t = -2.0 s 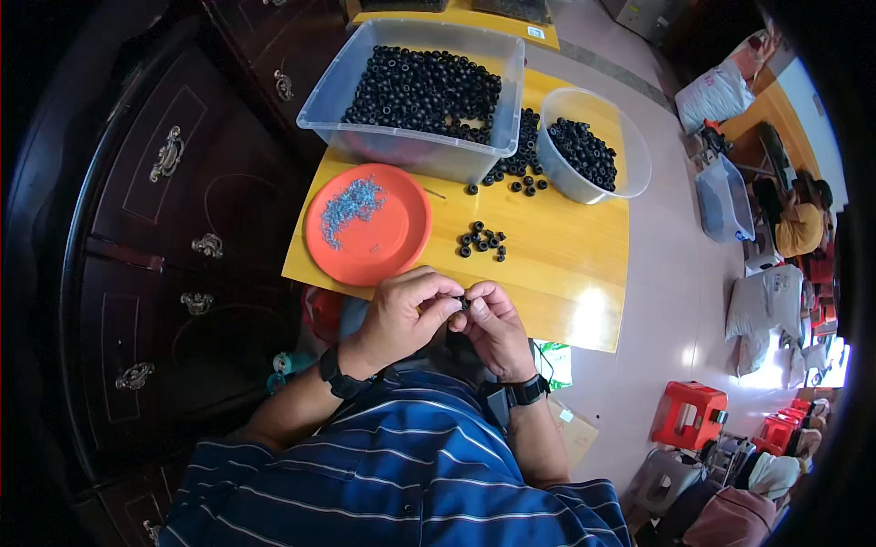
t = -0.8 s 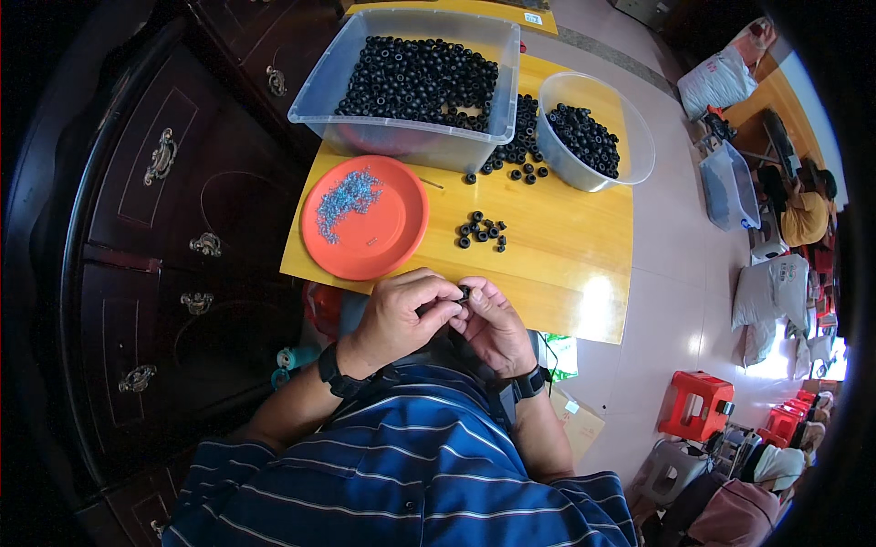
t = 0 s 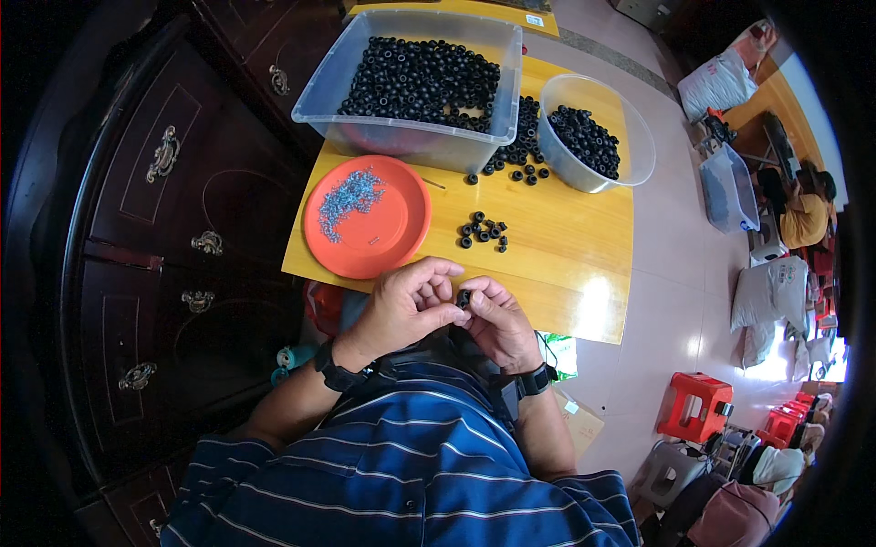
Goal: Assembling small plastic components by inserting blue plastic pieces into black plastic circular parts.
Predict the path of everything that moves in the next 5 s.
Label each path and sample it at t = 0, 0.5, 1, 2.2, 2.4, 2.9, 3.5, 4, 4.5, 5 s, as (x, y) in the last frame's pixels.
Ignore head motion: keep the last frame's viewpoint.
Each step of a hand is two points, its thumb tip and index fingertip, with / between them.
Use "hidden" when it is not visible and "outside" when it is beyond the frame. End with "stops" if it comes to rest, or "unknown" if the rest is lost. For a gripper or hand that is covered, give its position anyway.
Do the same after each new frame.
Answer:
black plastic ring: (464, 298) (464, 307) (462, 314) (460, 309) (461, 300) (456, 289) (458, 288) (456, 294) (453, 303) (451, 325)
left hand: (458, 311)/(458, 289) (459, 326)/(472, 296) (460, 331)/(466, 307) (458, 330)/(467, 299) (455, 311)/(456, 297) (444, 298)/(447, 287) (446, 294)/(446, 284) (444, 299)/(444, 291) (446, 313)/(443, 298) (447, 343)/(459, 322)
right hand: (479, 291)/(465, 283) (480, 297)/(480, 300) (476, 304)/(477, 307) (474, 304)/(478, 305) (476, 297)/(475, 296) (473, 291)/(458, 275) (473, 289)/(457, 275) (472, 296)/(460, 281) (469, 299)/(455, 285) (462, 318)/(458, 300)

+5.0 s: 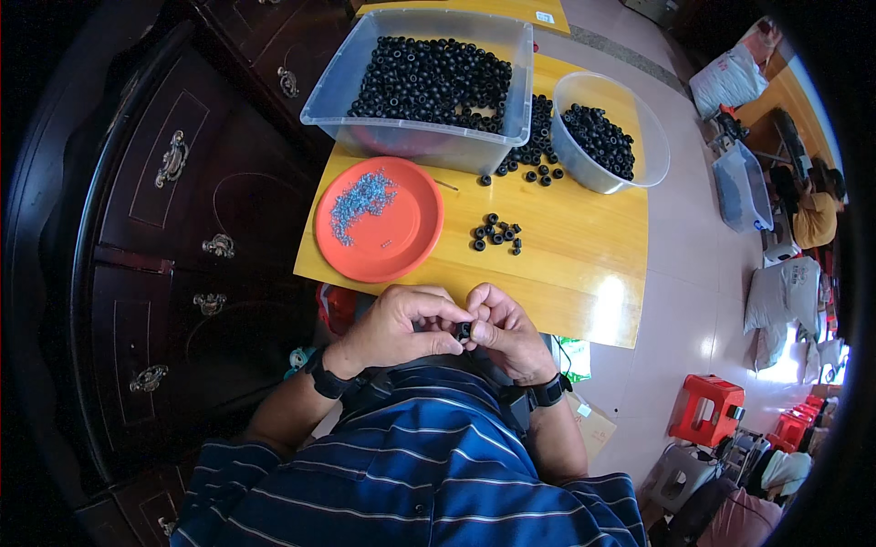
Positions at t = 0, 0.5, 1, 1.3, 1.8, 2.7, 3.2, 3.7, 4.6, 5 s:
black plastic ring: (464, 330) (464, 341) (463, 341) (460, 340) (458, 344) (569, 199) hidden hidden hidden hidden
black plastic ring: (497, 239) (497, 239) (497, 239) (497, 239) (497, 239) (497, 239) (497, 239) (497, 239) (497, 242) (513, 251)
small blue pin: hidden hidden hidden hidden hidden hidden hidden hidden (427, 287) (447, 279)
left hand: (459, 347)/(472, 326) (466, 355)/(466, 338) (465, 352)/(463, 336) (463, 353)/(464, 334) (464, 358)/(460, 339) (406, 282)/(409, 263) (374, 246)/(372, 235) (388, 250)/(384, 244) (422, 293)/(420, 284) (441, 282)/(445, 275)
right hand: (475, 322)/(471, 304) (478, 336)/(476, 323) (483, 321)/(477, 314) (479, 329)/(475, 322) (467, 341)/(475, 326) (578, 203)/(584, 200) (541, 244)/(544, 235) (513, 262)/(523, 250) (493, 255)/(500, 241) (518, 253)/(510, 247)

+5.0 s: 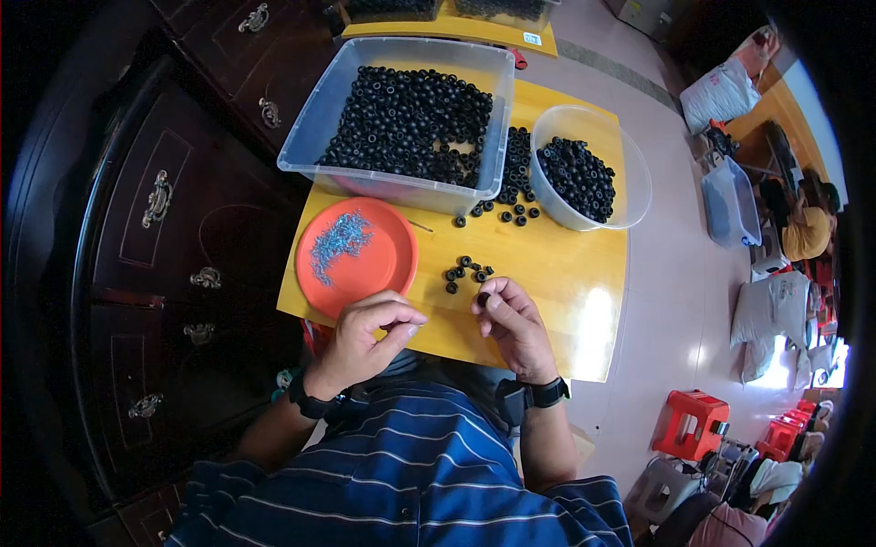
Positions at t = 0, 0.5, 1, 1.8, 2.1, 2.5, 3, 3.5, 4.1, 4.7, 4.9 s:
black plastic ring: (483, 299) (477, 323) (477, 325) (482, 332) (483, 334) (503, 327) (526, 319) (526, 315) (487, 313) (470, 312) (466, 312)
small black plastic insert: hidden hidden hidden hidden hidden hidden hidden (481, 305) (469, 314) (459, 314) (458, 314)
small blue pin: (420, 324) (466, 324) hidden hidden hidden hidden hidden hidden hidden hidden hidden
left hand: (414, 327)/(418, 320) (460, 325)/(463, 317) (463, 330)/(466, 322) (468, 332)/(485, 315) (471, 341)/(475, 327) (476, 344)/(474, 336) (487, 296)/(495, 280) (483, 312)/(483, 304) (462, 322)/(465, 309) (453, 318)/(456, 308) (454, 319)/(455, 310)
right hand: (490, 297)/(484, 289) (491, 322)/(473, 312) (482, 324)/(471, 313) (490, 322)/(475, 317) (486, 332)/(472, 322) (487, 344)/(472, 337) (531, 320)/(515, 309) (528, 316)/(514, 307) (497, 313)/(483, 306) (481, 311)/(466, 307) (476, 312)/(462, 307)

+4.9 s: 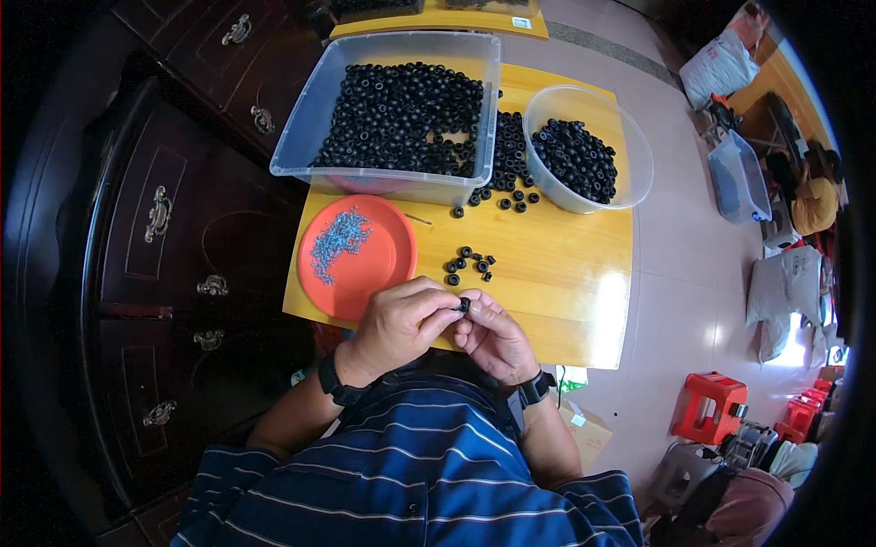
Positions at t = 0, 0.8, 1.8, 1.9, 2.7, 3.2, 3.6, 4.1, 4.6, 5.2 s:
black plastic ring: (464, 304) (464, 311) (454, 314) (454, 316) (450, 321) (450, 324) (453, 327) (451, 337) (452, 336) (445, 336)
left hand: (454, 312)/(454, 302) (458, 321)/(454, 310) (450, 324)/(442, 315) (452, 327)/(444, 314) (452, 334)/(452, 308) (451, 341)/(452, 313) (454, 346)/(458, 319) (459, 353)/(451, 333) (456, 358)/(455, 328) (448, 349)/(445, 330)
right hand: (477, 303)/(464, 298) (477, 308)/(468, 303) (468, 312)/(456, 302) (468, 314)/(455, 304) (461, 313)/(454, 306) (462, 316)/(458, 311) (467, 320)/(467, 311) (462, 334)/(466, 325) (466, 324)/(467, 322) (459, 329)/(461, 323)

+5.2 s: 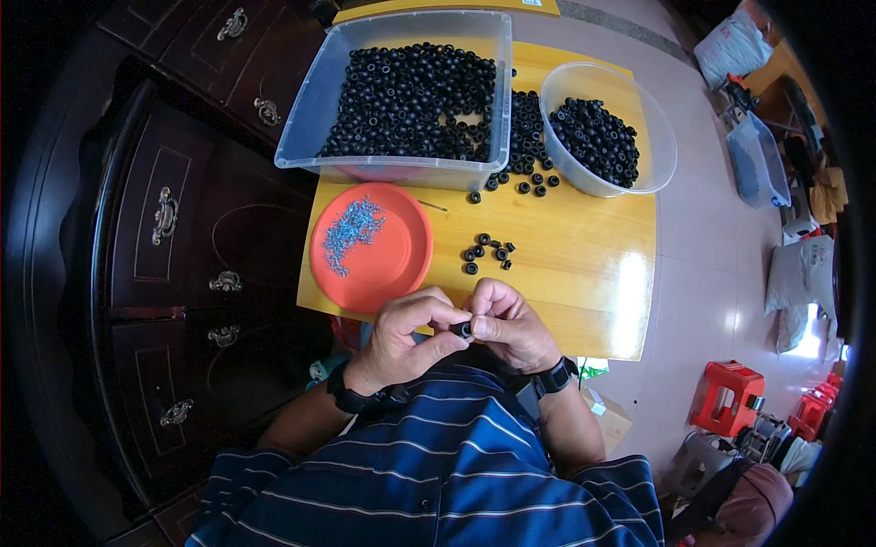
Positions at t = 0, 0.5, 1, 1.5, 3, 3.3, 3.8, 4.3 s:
black plastic ring: (471, 268) (471, 268) (471, 268) (471, 268) (469, 273) (468, 275) (478, 275) (473, 293)
left hand: (466, 343)/(463, 323) (465, 343)/(465, 323) (467, 341)/(467, 323) (454, 346)/(457, 317) (376, 263)/(374, 254) (381, 266)/(378, 256) (392, 268)/(393, 256) (399, 270)/(401, 267)
right hand: (478, 323)/(480, 315) (471, 324)/(481, 319) (475, 325)/(483, 318) (471, 326)/(481, 317) (482, 279)/(485, 261) (475, 282)/(479, 262) (479, 277)/(484, 268) (474, 295)/(472, 279)

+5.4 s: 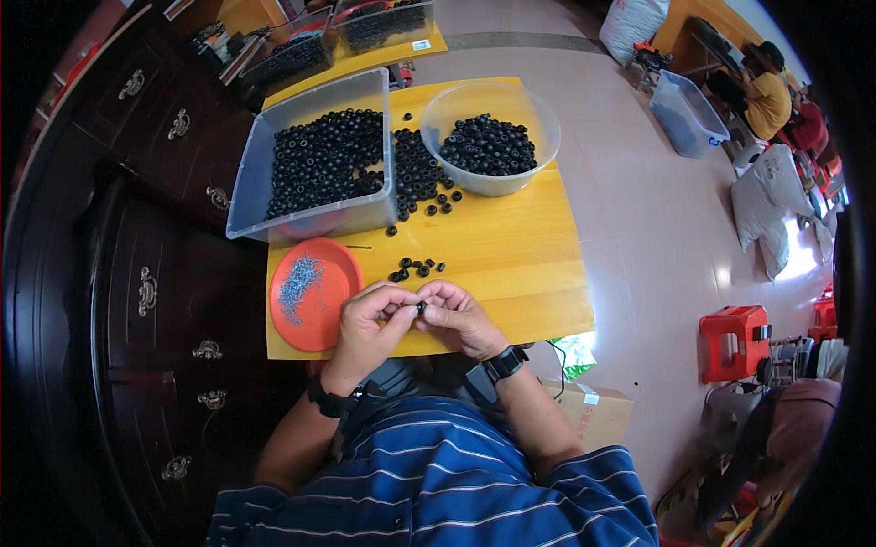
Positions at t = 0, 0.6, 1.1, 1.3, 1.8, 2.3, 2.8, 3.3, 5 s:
black plastic ring: (420, 308) (422, 318) (450, 309) (471, 307) (462, 308) (464, 308) (455, 309) (452, 316) (390, 363)
left hand: (411, 309)/(414, 301) (412, 321)/(412, 314) (424, 311)/(421, 299) (433, 282)/(432, 269) (439, 272)/(436, 268) (440, 301)/(441, 293) (440, 314)/(444, 306) (439, 321)/(441, 311) (386, 376)/(380, 364)
right hand: (428, 310)/(420, 299) (426, 317)/(417, 306) (461, 310)/(445, 304) (484, 308)/(469, 301) (475, 309)/(462, 299) (477, 309)/(462, 300) (469, 307)/(456, 300) (464, 309)/(450, 303) (400, 364)/(393, 354)

